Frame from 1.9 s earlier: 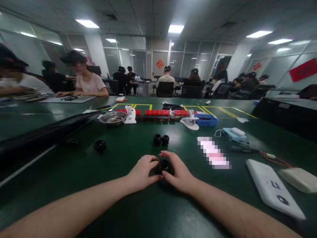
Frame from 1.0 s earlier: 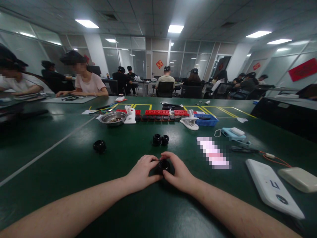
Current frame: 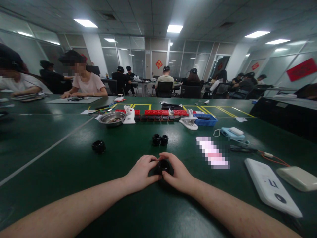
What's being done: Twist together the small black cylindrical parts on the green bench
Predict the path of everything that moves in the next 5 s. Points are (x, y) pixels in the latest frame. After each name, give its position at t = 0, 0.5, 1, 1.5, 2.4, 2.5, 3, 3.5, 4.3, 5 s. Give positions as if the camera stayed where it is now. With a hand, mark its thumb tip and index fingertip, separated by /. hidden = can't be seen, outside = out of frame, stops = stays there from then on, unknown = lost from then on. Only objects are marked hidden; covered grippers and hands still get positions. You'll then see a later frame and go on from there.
black cylindrical fitting: (163, 167) (164, 167) (164, 166) (162, 160) (112, 146) stops
black threaded cylindrical fitting: (156, 139) (156, 139) (156, 139) (156, 139) (156, 139) (156, 139) (153, 142) (148, 184) (156, 170) (155, 166)
black round cap nut: (156, 137) (156, 137) (156, 137) (156, 137) (156, 137) (156, 137) hidden hidden (163, 166) (167, 159)
left hand: (161, 177)/(162, 165) (161, 177)/(162, 165) (161, 177)/(162, 165) (167, 202)/(164, 191) (166, 222)/(164, 210) (165, 220)/(161, 208) (165, 208)/(160, 200) (152, 194)/(152, 182) (163, 178)/(160, 166) (153, 172)/(158, 162)
right hand: (165, 172)/(160, 156) (166, 172)/(160, 156) (165, 171)/(161, 155) (160, 164)/(159, 152) (106, 153)/(112, 136) (113, 143)/(120, 131) (147, 140)/(145, 137) (152, 177)/(144, 170) (155, 164)/(152, 156) (164, 165)/(161, 154)

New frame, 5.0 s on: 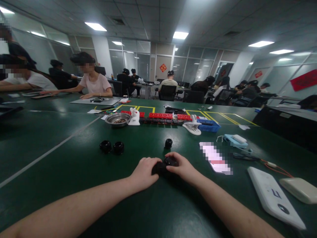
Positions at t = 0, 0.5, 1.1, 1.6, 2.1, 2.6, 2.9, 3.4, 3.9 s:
black round cap nut: (170, 163) (172, 158) (168, 167) (164, 170) stops
left hand: (157, 175)/(162, 165) (164, 176)/(164, 161) (164, 182)/(164, 169) (164, 185)/(163, 168) (162, 182)/(162, 166) stops
right hand: (168, 168)/(166, 157) (174, 154)/(172, 153) (164, 172)/(165, 162) (162, 176)/(160, 161) (165, 177)/(160, 160) (166, 179)/(159, 157) (162, 172)/(163, 157) (164, 174)/(161, 158) (166, 176)/(160, 158)

